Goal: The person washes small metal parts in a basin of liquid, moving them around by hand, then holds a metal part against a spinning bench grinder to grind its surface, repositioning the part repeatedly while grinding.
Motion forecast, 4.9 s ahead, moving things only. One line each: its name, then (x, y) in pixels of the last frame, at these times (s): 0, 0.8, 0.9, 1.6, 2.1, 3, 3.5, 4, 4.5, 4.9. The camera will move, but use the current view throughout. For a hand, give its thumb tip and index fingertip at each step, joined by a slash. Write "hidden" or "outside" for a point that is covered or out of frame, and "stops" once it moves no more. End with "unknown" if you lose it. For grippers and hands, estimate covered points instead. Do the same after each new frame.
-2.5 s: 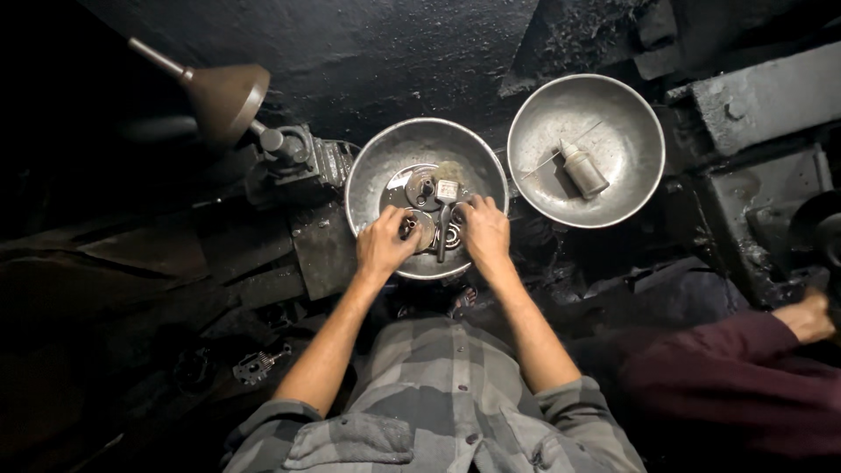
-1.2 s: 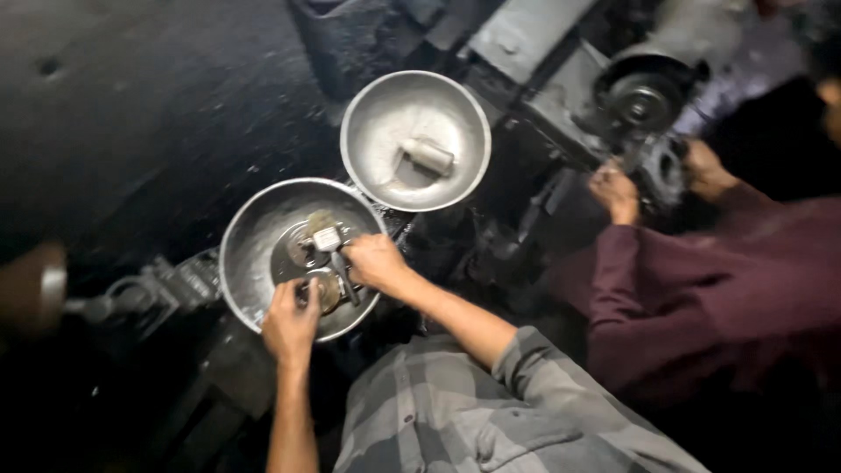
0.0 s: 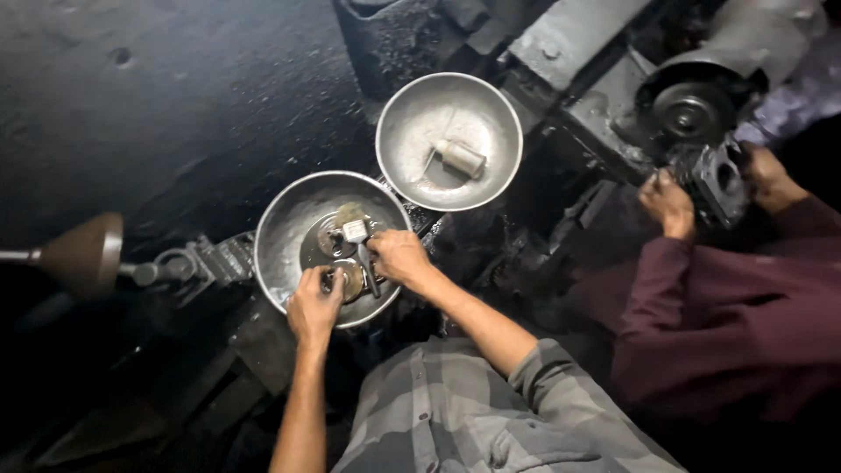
right hand: (379, 259)/(372, 248) (376, 262)/(373, 255) (375, 261)/(372, 253) (376, 261)/(378, 255) (368, 255)/(374, 255) (377, 260)/(371, 249) (378, 255)/(368, 242) (366, 258)/(363, 245) (374, 273)/(338, 246) (359, 264)/(359, 254)

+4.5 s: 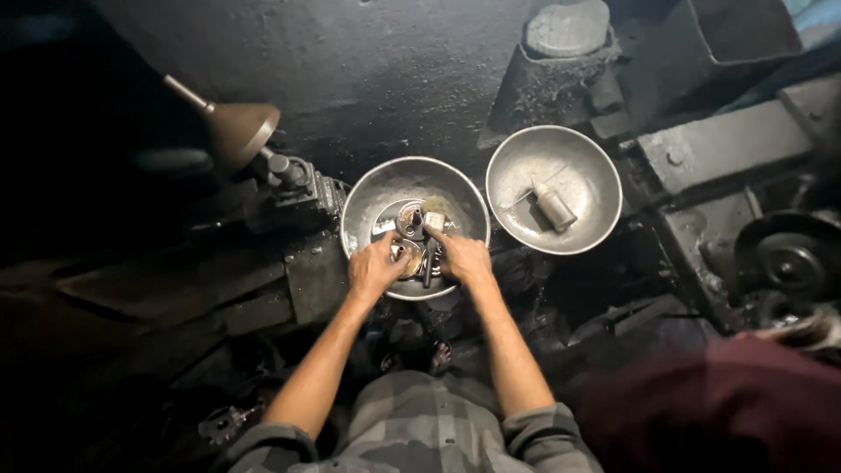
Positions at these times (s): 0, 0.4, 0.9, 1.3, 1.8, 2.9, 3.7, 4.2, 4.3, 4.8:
right hand: (441, 262)/(425, 225) (436, 247)/(439, 240) (450, 272)/(427, 245) (447, 262)/(420, 230) (432, 258)/(423, 237) (430, 258)/(425, 233) (425, 261)/(413, 251) (424, 258)/(415, 240) (430, 261)/(414, 242) (427, 257)/(425, 248)

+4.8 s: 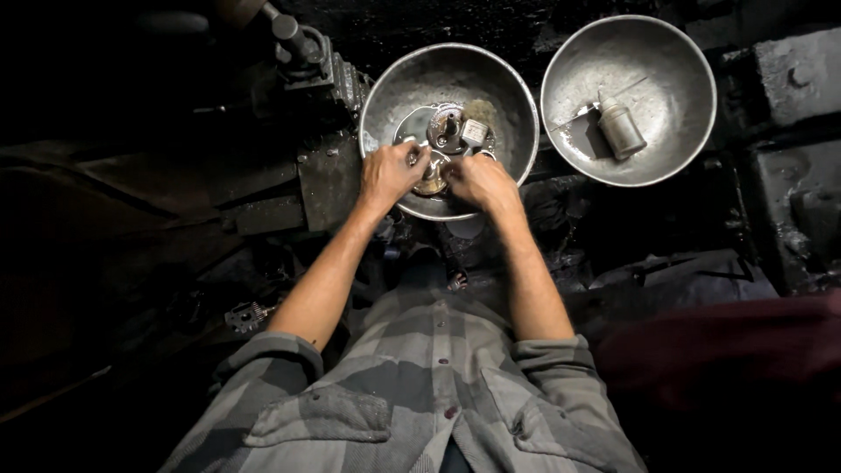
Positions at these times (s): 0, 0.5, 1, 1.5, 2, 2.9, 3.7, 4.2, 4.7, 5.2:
black-handled cleaning brush: (470, 146) (470, 146) (470, 146) (470, 146) (470, 146) (470, 146) (470, 146) (470, 146) (471, 152) (487, 153)
right hand: (448, 178)/(446, 167) (441, 186)/(436, 162) (442, 196)/(444, 188) (449, 178)/(440, 154) (450, 193)/(457, 183) (452, 182)/(435, 181) (456, 190)/(428, 178) (453, 194)/(453, 190) (473, 160)/(473, 147) (487, 164)/(481, 130)

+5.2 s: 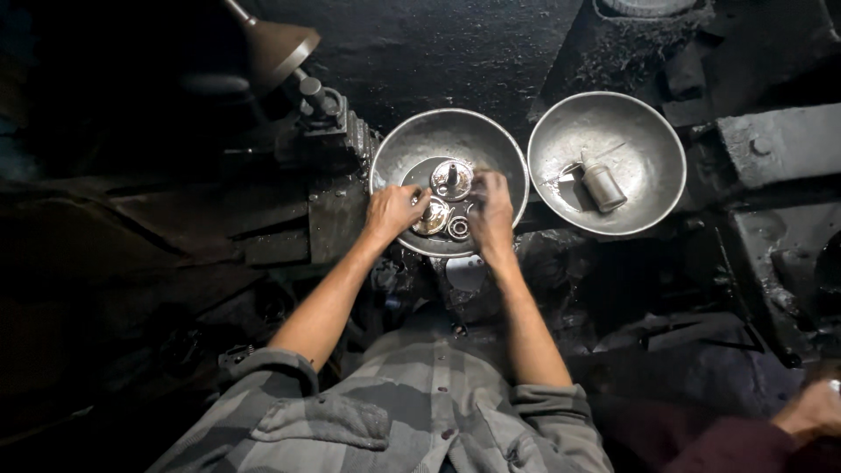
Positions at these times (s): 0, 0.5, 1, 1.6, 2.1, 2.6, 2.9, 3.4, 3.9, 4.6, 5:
black-handled cleaning brush: (478, 197) (463, 205) (453, 211) (434, 230) (418, 229) (476, 194) (441, 165) (456, 184) (480, 203) (478, 199) (476, 206)
left hand: (432, 193)/(420, 194) (431, 189)/(418, 189) (424, 181)/(422, 177) (417, 179)/(416, 175) (391, 165)/(400, 160) (405, 164)/(411, 166) (401, 164)/(406, 161) (405, 168)/(407, 168) (426, 181)/(417, 185) (426, 190)/(416, 190) (423, 183)/(411, 185)
right hand: (480, 209)/(474, 179) (448, 210)/(453, 191) (437, 221)/(442, 192) (441, 237)/(431, 225) (417, 227)/(404, 217) (454, 196)/(454, 185) (426, 176)/(431, 166) (447, 188)/(452, 172) (470, 200)/(481, 190) (472, 200)/(476, 191) (468, 213)/(473, 197)

